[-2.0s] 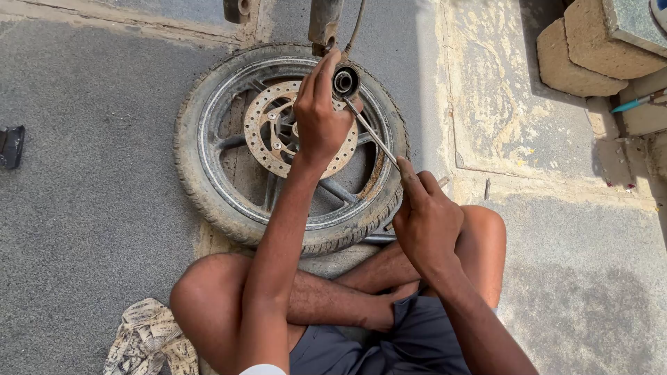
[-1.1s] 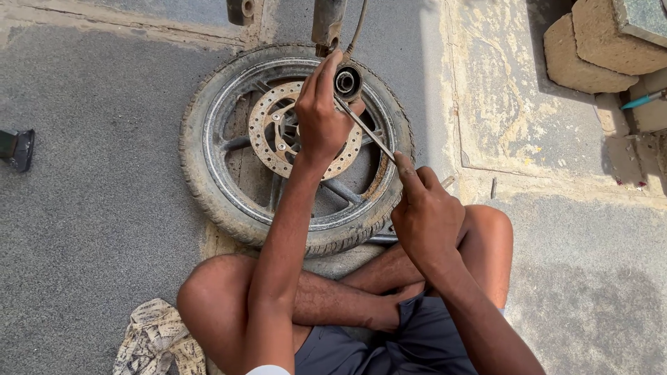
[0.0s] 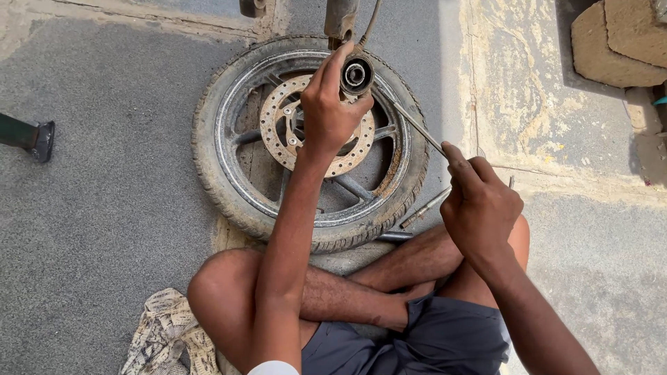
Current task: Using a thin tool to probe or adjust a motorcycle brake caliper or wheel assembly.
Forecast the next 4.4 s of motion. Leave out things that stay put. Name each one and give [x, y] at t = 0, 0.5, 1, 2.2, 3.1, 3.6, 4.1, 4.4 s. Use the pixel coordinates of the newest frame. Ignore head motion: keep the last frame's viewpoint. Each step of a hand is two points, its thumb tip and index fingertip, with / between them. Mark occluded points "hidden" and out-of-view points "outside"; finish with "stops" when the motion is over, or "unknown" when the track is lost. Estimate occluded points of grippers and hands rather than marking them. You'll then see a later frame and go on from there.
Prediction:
long metal screwdriver: [429, 139] [401, 135] [384, 143] [364, 166] [377, 152] [376, 155] [373, 147] [378, 147]
round speedometer drive with cable: [356, 74] [346, 79] [330, 74] [330, 101] [333, 113] stops
left hand: [369, 90]/[346, 44] [359, 93]/[331, 49] [314, 87]/[340, 62] [320, 113]/[335, 99] [344, 127]/[321, 94] [338, 128]/[322, 97] stops
right hand: [461, 177]/[446, 145] [420, 161]/[416, 140] [396, 166]/[395, 150] [373, 176]/[374, 165] [393, 173]/[391, 149] [396, 181]/[389, 154] [397, 177]/[386, 146] [398, 171]/[392, 148]

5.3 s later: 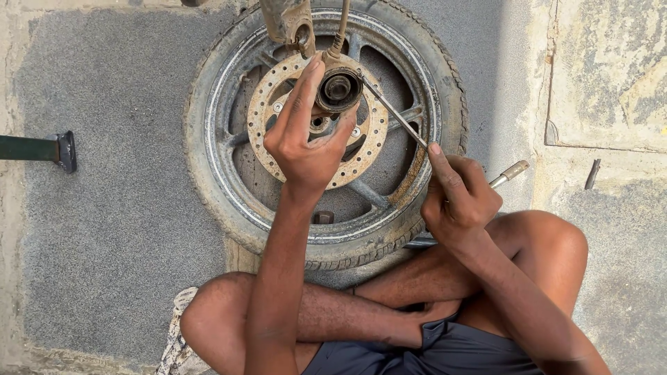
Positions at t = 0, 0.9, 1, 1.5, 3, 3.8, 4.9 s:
long metal screwdriver: [413, 133] [399, 134] [398, 134] [386, 138] [387, 156] [402, 152] [390, 167]
left hand: [352, 104]/[317, 66] [356, 109]/[320, 67] [354, 108]/[318, 68] [347, 103]/[313, 67] [332, 101]/[306, 68] [331, 105]/[301, 70] [349, 107]/[308, 71]
right hand: [442, 164]/[434, 145] [435, 174]/[417, 145] [435, 173]/[415, 145] [429, 180]/[405, 150] [432, 193]/[406, 164] [442, 188]/[421, 160] [424, 191]/[411, 169]

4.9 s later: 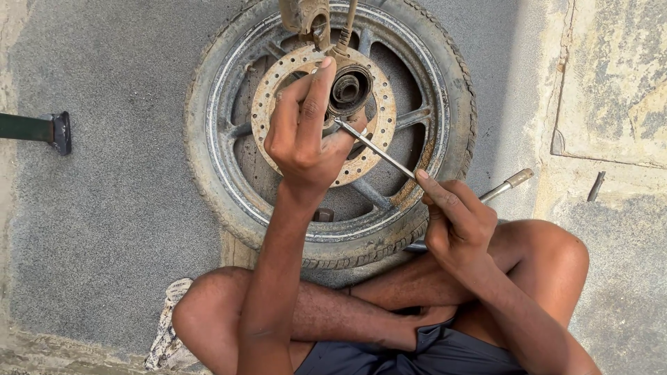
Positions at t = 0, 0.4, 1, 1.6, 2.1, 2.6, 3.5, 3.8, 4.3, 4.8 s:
long metal screwdriver: [401, 168] [402, 167] [403, 166] [417, 161] [424, 156] [424, 144] [426, 161] [411, 150] [434, 131] [429, 134]
round speedometer drive with cable: [349, 87] [348, 87] [346, 86] [343, 88] [342, 86] [354, 94] [345, 94] [336, 92] [307, 98] [287, 71]
left hand: [364, 105]/[328, 64] [364, 102]/[323, 60] [363, 100]/[323, 62] [351, 104]/[319, 66] [356, 105]/[318, 64] [369, 112]/[327, 76] [359, 108]/[334, 77] [339, 91]/[348, 84] [334, 115]/[341, 111] [314, 83]/[319, 82]
right hand: [434, 194]/[423, 171] [437, 196]/[422, 169] [437, 196]/[423, 170] [460, 207]/[442, 164] [464, 202]/[446, 159] [454, 193]/[442, 150] [440, 172]/[441, 158] [420, 165]/[422, 150] [440, 158]/[438, 149] [436, 159]/[435, 150]

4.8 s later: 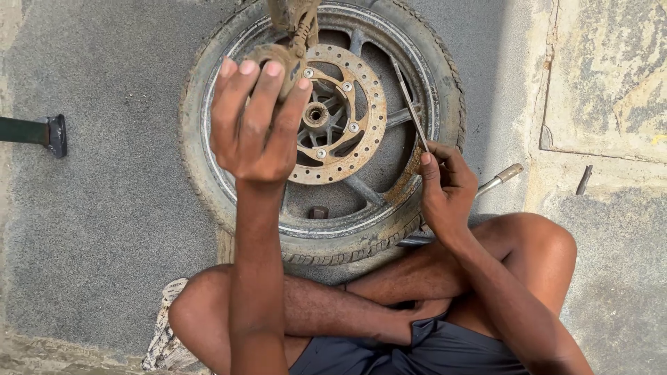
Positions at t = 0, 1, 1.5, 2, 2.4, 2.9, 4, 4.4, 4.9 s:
long metal screwdriver: [419, 130] [414, 123] [417, 128] [417, 124] [419, 126] [420, 124] [388, 149] [387, 156] [408, 132]
round speedometer drive with cable: [273, 69] [284, 61] [282, 55] [302, 66] [295, 85] [264, 59] [325, 78] [339, 79] [339, 83]
left hand: [301, 80]/[306, 79] [288, 78]/[301, 71] [284, 66]/[285, 74] [320, 93]/[324, 90] [312, 104]/[316, 110] [278, 80]/[288, 73] [327, 95]/[304, 60] [341, 100]/[322, 56] [346, 107]/[325, 62]
right hand: [426, 155]/[425, 147] [422, 151]/[422, 142] [421, 152]/[423, 144] [424, 154]/[426, 146] [424, 155]/[426, 146] [427, 154]/[429, 146] [400, 167]/[401, 157] [398, 170]/[397, 156] [420, 159]/[420, 147]

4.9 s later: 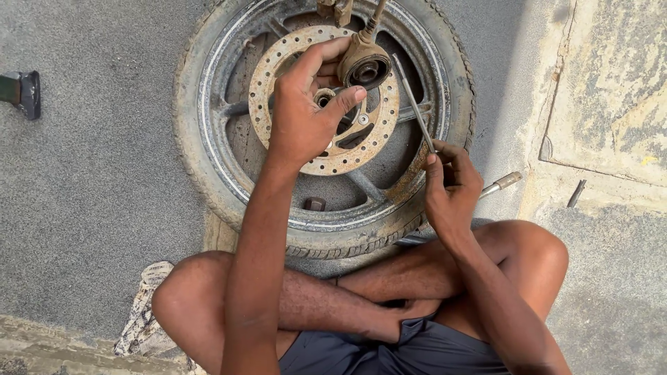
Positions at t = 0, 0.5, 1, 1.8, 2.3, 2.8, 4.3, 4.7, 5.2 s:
long metal screwdriver: [423, 127] [416, 143] [406, 141] [416, 135] [422, 135] [433, 136] [434, 148] [431, 149] [421, 163]
round speedometer drive with cable: [365, 66] [360, 59] [366, 64] [369, 64] [377, 71] [371, 59] [370, 69] [370, 67] [360, 63]
left hand: [369, 92]/[353, 42] [369, 85]/[348, 42] [368, 94]/[353, 52] [373, 93]/[356, 52] [376, 100]/[367, 59] [371, 85]/[354, 44] [363, 93]/[355, 53] [366, 93]/[356, 50] [357, 79]/[337, 42]
right hand: [432, 156]/[433, 144] [428, 165]/[428, 148] [431, 175]/[427, 144] [433, 163]/[435, 141] [432, 154]/[439, 136] [446, 157]/[452, 143] [446, 173]/[455, 156] [446, 176]/[450, 156] [438, 185]/[440, 168]

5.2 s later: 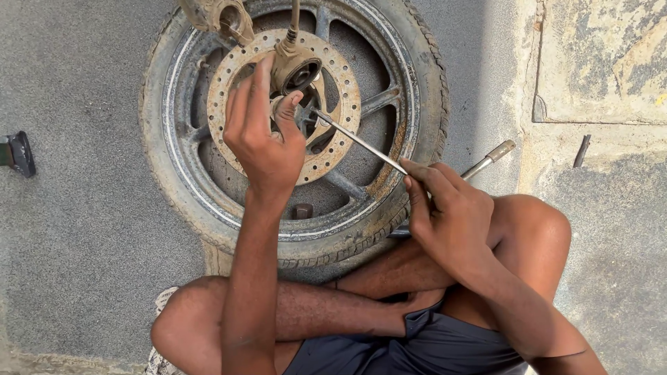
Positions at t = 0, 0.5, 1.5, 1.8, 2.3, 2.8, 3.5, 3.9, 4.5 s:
long metal screwdriver: [385, 158] [402, 144] [405, 134] [398, 135] [395, 148] [398, 147] [405, 139] stops
round speedometer drive with cable: [296, 70] [316, 78] [328, 75] stops
left hand: [296, 88]/[266, 54] [312, 101]/[288, 65] [333, 104]/[305, 63] [329, 102]/[304, 65] [324, 105]/[299, 65] [325, 106]/[296, 64] [325, 106]/[296, 68] [325, 108]/[296, 68] [330, 108]/[301, 69]
right hand: [408, 178]/[405, 161] [425, 168]/[421, 147] [423, 156]/[420, 134] [420, 158]/[417, 133] [418, 168]/[414, 145] [419, 167]/[418, 147] [426, 161]/[426, 140] [429, 168]/[428, 144] [426, 168]/[424, 142]

